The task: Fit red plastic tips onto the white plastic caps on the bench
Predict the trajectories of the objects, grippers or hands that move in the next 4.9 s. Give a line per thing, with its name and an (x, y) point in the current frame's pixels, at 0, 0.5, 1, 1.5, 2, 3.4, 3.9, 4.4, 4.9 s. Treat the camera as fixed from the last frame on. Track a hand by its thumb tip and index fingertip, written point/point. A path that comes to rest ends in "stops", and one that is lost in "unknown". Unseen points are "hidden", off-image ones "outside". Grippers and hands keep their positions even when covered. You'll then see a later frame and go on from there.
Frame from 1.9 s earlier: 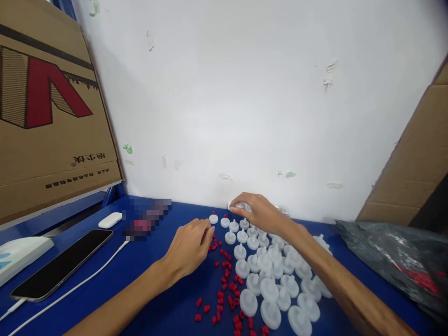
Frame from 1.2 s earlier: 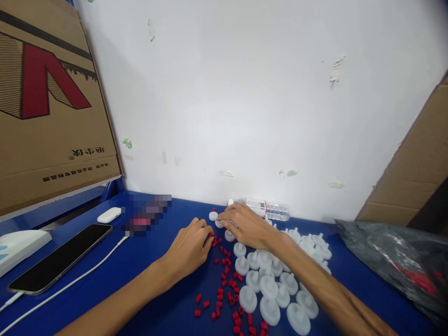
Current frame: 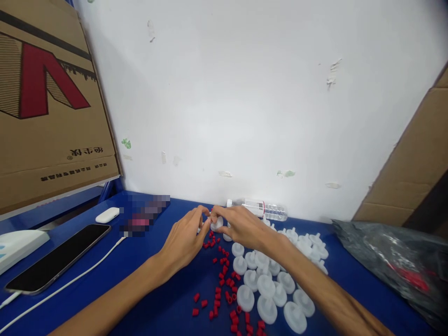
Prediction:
left hand: (209, 219)/(210, 220) (206, 210)/(199, 229) (210, 228)/(211, 238) (207, 235)/(213, 234) (201, 212)/(203, 218) (209, 226)/(212, 234) (211, 234)/(215, 238) (215, 228)/(217, 235) (187, 216)/(198, 209)
right hand: (219, 227)/(214, 222) (231, 215)/(226, 222) (226, 214)/(221, 211) (224, 211)/(220, 216) (207, 215)/(209, 215) (209, 216)/(216, 216) (223, 204)/(226, 217) (330, 215)/(307, 217) (314, 223)/(294, 226)

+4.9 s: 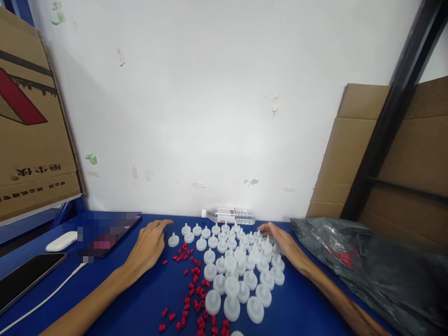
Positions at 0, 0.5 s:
left hand: (160, 232)/(172, 223) (164, 238)/(162, 226)

